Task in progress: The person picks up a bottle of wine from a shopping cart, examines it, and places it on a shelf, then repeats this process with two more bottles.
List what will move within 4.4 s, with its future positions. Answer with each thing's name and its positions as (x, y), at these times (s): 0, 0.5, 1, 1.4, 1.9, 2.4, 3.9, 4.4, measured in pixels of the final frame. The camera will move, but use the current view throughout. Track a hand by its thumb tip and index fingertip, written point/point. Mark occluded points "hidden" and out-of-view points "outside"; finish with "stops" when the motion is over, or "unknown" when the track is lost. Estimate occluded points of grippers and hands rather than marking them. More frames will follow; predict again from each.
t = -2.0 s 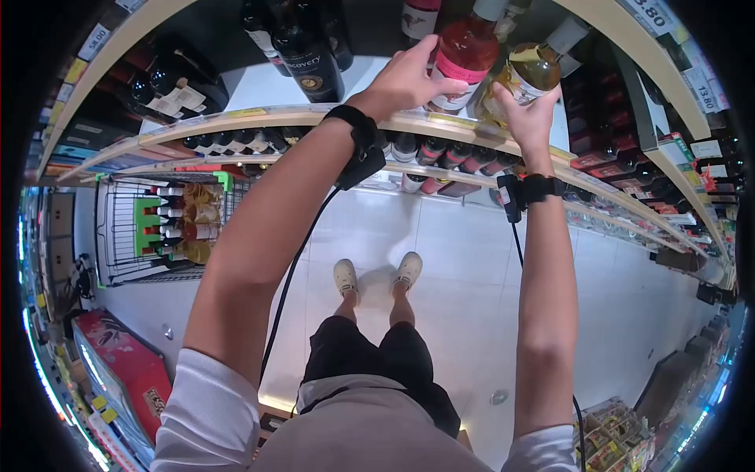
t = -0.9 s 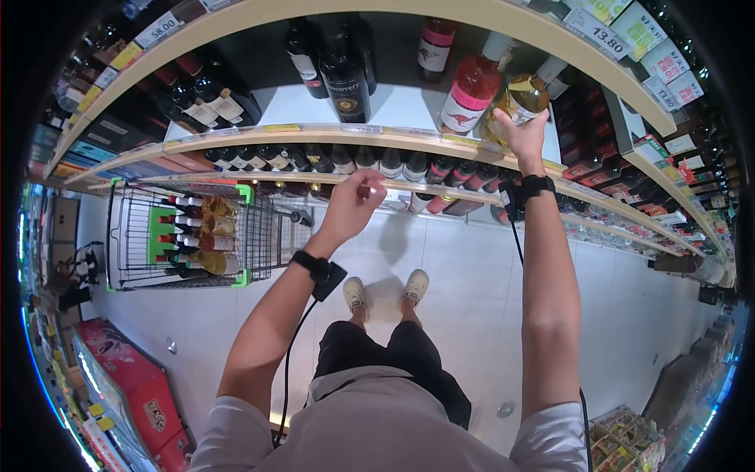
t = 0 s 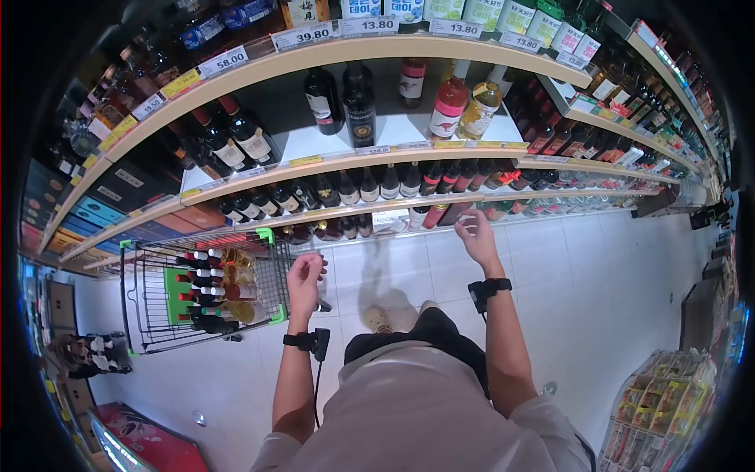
left hand: (318, 259)/(321, 259) (319, 295)/(322, 294) (336, 359)/(341, 364) (308, 383)/(309, 380) (240, 391)/(241, 388) (209, 368)/(210, 364) (163, 325)/(163, 324) (157, 318)/(157, 317)
right hand: (457, 225)/(464, 214) (472, 246)/(473, 242) (437, 289)/(436, 294) (395, 310)/(390, 310) (332, 342)/(334, 343) (284, 298)/(290, 303) (220, 259)/(222, 248) (221, 251)/(223, 244)

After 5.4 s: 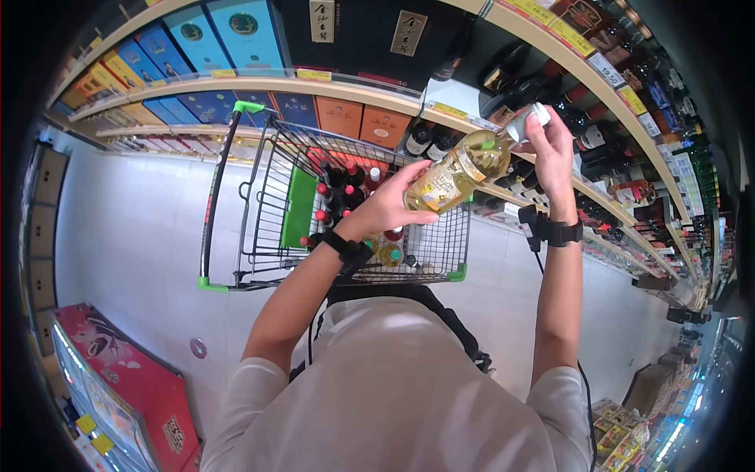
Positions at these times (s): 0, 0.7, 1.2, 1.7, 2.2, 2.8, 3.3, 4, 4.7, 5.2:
white wine bottle with yellow label: (462, 169) (488, 153) (475, 172) (462, 176) (470, 166) (485, 187) (482, 175) (480, 169) (487, 156) (493, 171)
left hand: (435, 216)/(430, 168) (483, 227)/(449, 160) (453, 225)/(439, 163) (446, 238)/(435, 159) (453, 218)/(432, 146) (433, 173)/(487, 189) (442, 166)/(459, 133) (435, 167)/(455, 145) (457, 191)/(459, 141) (456, 192)/(466, 157)
right hand: (529, 112)/(519, 114) (517, 146)/(489, 127) (521, 146)/(483, 128) (513, 149)/(467, 129) (486, 145)/(489, 118) (523, 169)/(501, 128) (518, 164)/(502, 123) (504, 160)/(502, 122) (530, 138)/(512, 110) (532, 163)/(497, 133)

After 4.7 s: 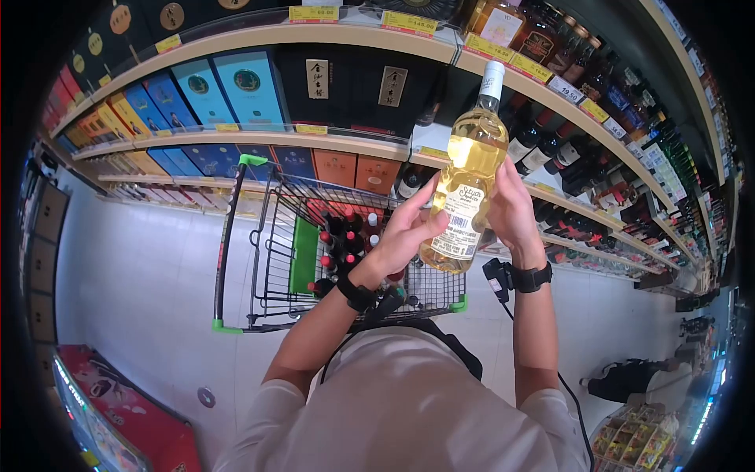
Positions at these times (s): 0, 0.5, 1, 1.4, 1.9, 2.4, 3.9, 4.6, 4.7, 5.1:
white wine bottle with yellow label: (467, 183) (473, 197) (521, 248) (575, 286) (605, 346) (605, 325) (623, 284) (628, 285) (630, 282) (639, 264)
left hand: (448, 216)/(445, 176) (447, 218)/(452, 189) (486, 247)/(510, 255) (568, 305)/(563, 286) (598, 338)/(597, 359) (599, 312)/(596, 323) (620, 277)/(614, 284) (625, 278)/(621, 283) (626, 276)/(624, 281) (635, 256)/(633, 260)
right hand: (501, 163)/(485, 144) (506, 184)/(476, 165) (587, 229)/(543, 185) (594, 271)/(599, 260) (641, 338)/(630, 312) (632, 311)/(631, 302) (643, 261)/(636, 260) (648, 265)/(643, 262) (648, 265)/(643, 259) (654, 262)/(646, 250)

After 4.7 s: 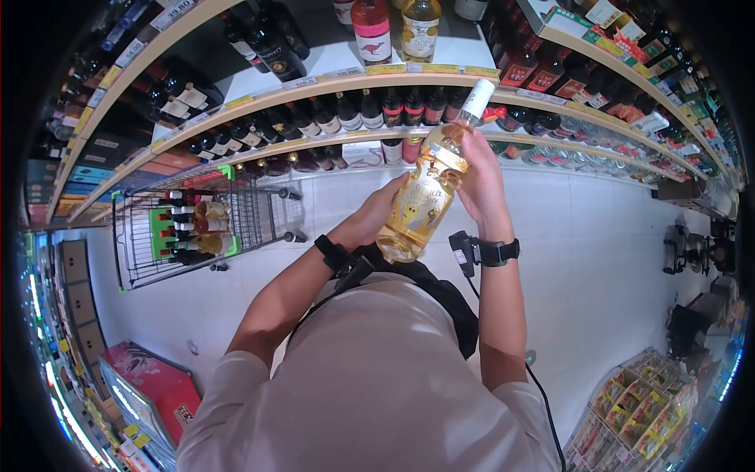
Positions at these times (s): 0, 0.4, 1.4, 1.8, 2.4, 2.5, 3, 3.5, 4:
white wine bottle with yellow label: (428, 189) (437, 138) (499, 38) (474, 27) (458, 24) stops
left hand: (405, 176)/(428, 186) (405, 124)/(431, 134) (434, 55)/(427, 48) (424, 69)/(414, 59) (423, 79)/(412, 70) (424, 81)/(412, 72) (414, 94)/(405, 83) (390, 111)/(386, 109) (320, 159)/(316, 156)
right hand: (466, 135)/(454, 123) (448, 123)/(445, 98) (482, 50)/(498, 25) (465, 39)/(475, 17) (452, 35)/(461, 17) (450, 35)/(463, 15) (472, 58)/(482, 39) (490, 61)/(483, 69) (446, 79)/(441, 93)

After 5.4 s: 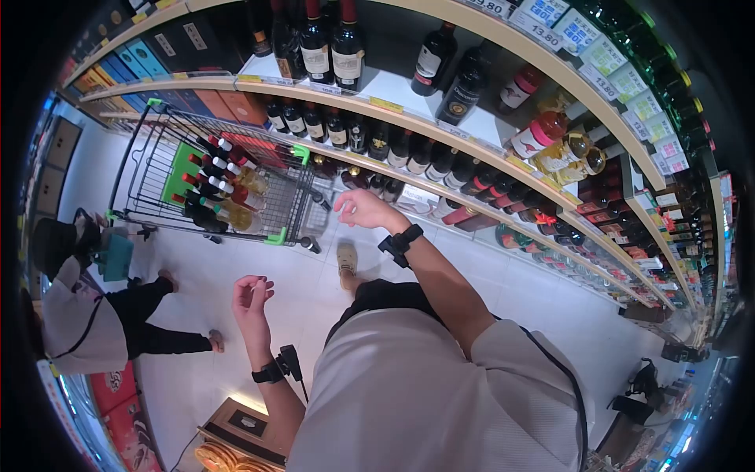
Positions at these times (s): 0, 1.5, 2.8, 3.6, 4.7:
rosé bottle with pink kangaroo label: (239, 194) (239, 194) (237, 193) (235, 172) (129, 81)
left hand: (260, 283)/(260, 279) (168, 198)/(169, 196) (145, 225)/(146, 223) (153, 186)/(160, 183) (109, 152)/(118, 107)
right hand: (341, 220)/(338, 213) (251, 183)/(254, 186) (225, 193)/(228, 185) (223, 159)/(233, 154) (96, 71)/(113, 52)

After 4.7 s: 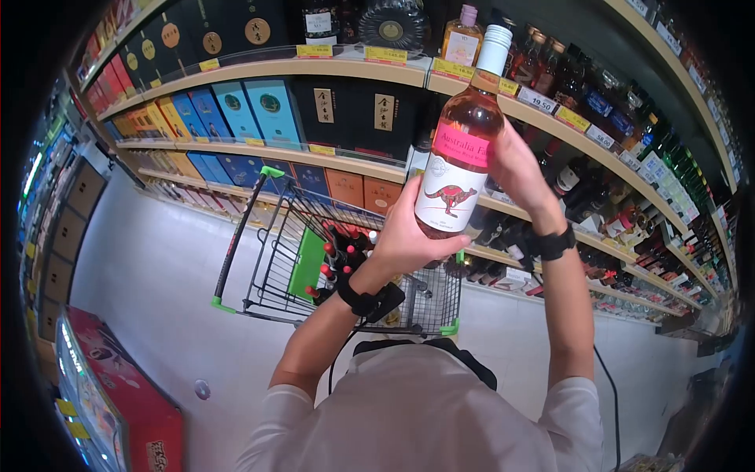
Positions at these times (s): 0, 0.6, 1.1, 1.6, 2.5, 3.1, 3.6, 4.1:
rosé bottle with pink kangaroo label: (460, 156) (467, 176) (461, 179) (449, 179) (435, 177) (426, 181) (431, 170) (496, 208)
left hand: (466, 242)/(443, 182) (461, 237)/(448, 190) (468, 222)/(456, 192) (402, 184)/(476, 212) (389, 188)/(436, 194) (386, 191)/(435, 198) (440, 229)/(414, 190) (449, 264)/(461, 225)
right hand: (500, 125)/(471, 105) (498, 126)/(466, 120) (496, 130)/(470, 131) (455, 108)/(449, 84) (459, 90)/(431, 98) (468, 88)/(431, 103) (439, 112)/(441, 117) (521, 165)/(515, 166)

